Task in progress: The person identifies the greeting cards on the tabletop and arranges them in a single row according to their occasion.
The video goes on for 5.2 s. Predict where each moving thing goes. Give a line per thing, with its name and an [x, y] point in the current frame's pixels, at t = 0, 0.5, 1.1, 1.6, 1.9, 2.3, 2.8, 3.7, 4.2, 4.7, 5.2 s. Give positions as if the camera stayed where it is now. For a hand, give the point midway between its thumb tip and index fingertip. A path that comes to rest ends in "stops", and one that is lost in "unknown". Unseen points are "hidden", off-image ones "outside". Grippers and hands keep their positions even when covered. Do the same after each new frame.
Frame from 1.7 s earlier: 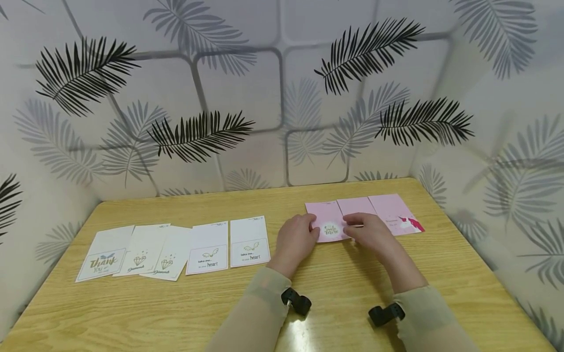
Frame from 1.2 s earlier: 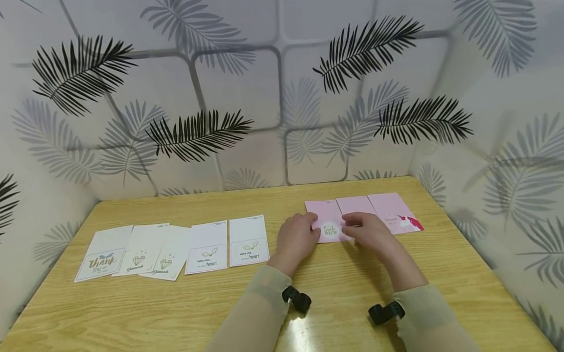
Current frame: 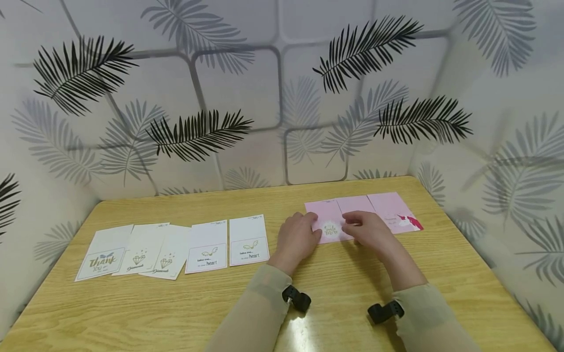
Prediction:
left hand: [316, 221] [306, 211] [261, 211] [234, 224] [235, 232] [237, 236] stops
right hand: [339, 218] [344, 206] [323, 210] [296, 218] [282, 221] [275, 224] [272, 227] [271, 228] stops

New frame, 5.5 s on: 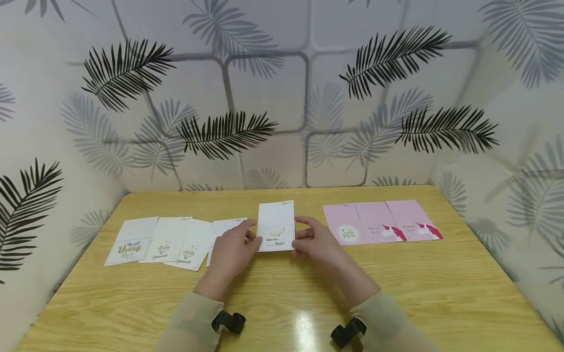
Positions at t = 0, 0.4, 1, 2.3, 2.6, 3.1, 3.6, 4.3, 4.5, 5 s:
white greeting card with winged heart design: [276, 226] [289, 212] [302, 209] [308, 221] [309, 223] stops
left hand: [262, 227] [276, 215] [290, 212] [298, 222] [299, 224] stops
right hand: [294, 226] [306, 216] [318, 214] [324, 226] [324, 227] [323, 229] stops

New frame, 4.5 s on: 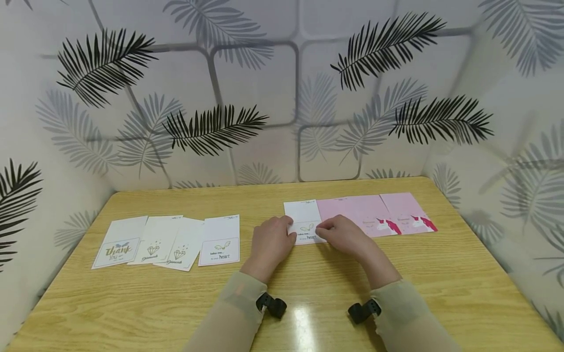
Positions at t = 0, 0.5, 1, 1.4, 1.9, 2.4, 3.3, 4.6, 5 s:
left hand: [294, 224] [294, 224] [294, 224] [294, 224] [293, 223] [271, 216] [215, 224] [214, 236] [214, 236]
right hand: [315, 228] [315, 228] [314, 228] [314, 229] [316, 226] [311, 214] [265, 222] [245, 230] [243, 232]

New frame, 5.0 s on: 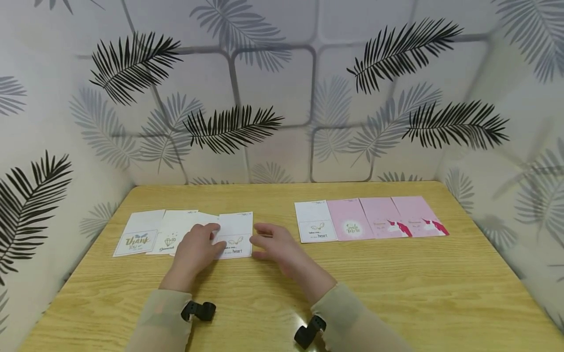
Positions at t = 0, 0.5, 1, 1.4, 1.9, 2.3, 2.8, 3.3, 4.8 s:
white greeting card with winged heart design: [234, 235] [237, 235] [238, 235] [237, 235] [235, 231] [245, 219] [263, 212] [274, 210] [280, 220]
left hand: [228, 231] [228, 232] [228, 232] [228, 232] [230, 229] [233, 218] [250, 210] [260, 214] [270, 221]
right hand: [256, 228] [255, 228] [254, 228] [252, 230] [252, 232] [263, 222] [282, 215] [291, 212] [295, 219]

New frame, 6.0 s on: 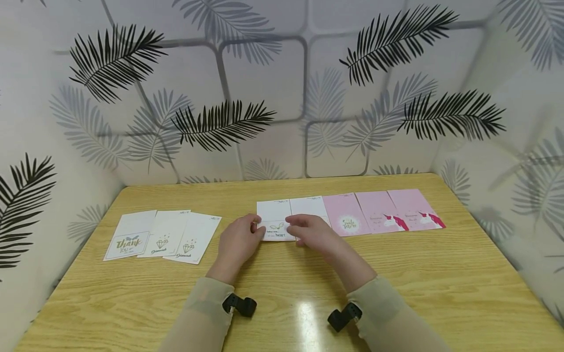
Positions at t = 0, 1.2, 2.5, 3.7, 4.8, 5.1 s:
left hand: [266, 223] [266, 225] [265, 224] [194, 223] [193, 236] [193, 236]
right hand: [288, 220] [289, 220] [293, 217] [238, 221] [217, 231] [216, 231]

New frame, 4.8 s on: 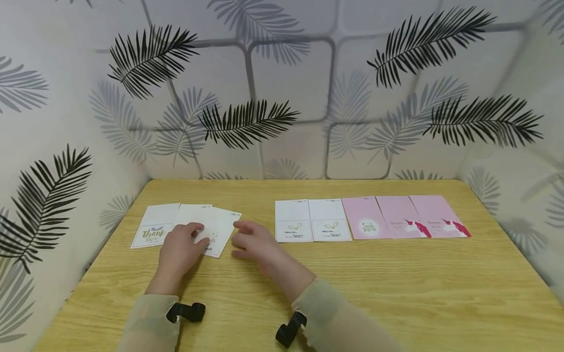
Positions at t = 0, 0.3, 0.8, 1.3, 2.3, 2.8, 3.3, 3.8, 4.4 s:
cream greeting card with gold diamond design: [218, 232] [218, 232] [217, 232] [216, 231] [218, 231] [224, 228] [247, 216] [260, 207] [260, 210]
left hand: [213, 231] [213, 231] [212, 231] [212, 230] [212, 228] [210, 229] [228, 214] [247, 206] [248, 209]
right hand: [238, 227] [237, 227] [234, 227] [231, 229] [227, 237] [237, 233] [260, 223] [275, 212] [278, 213]

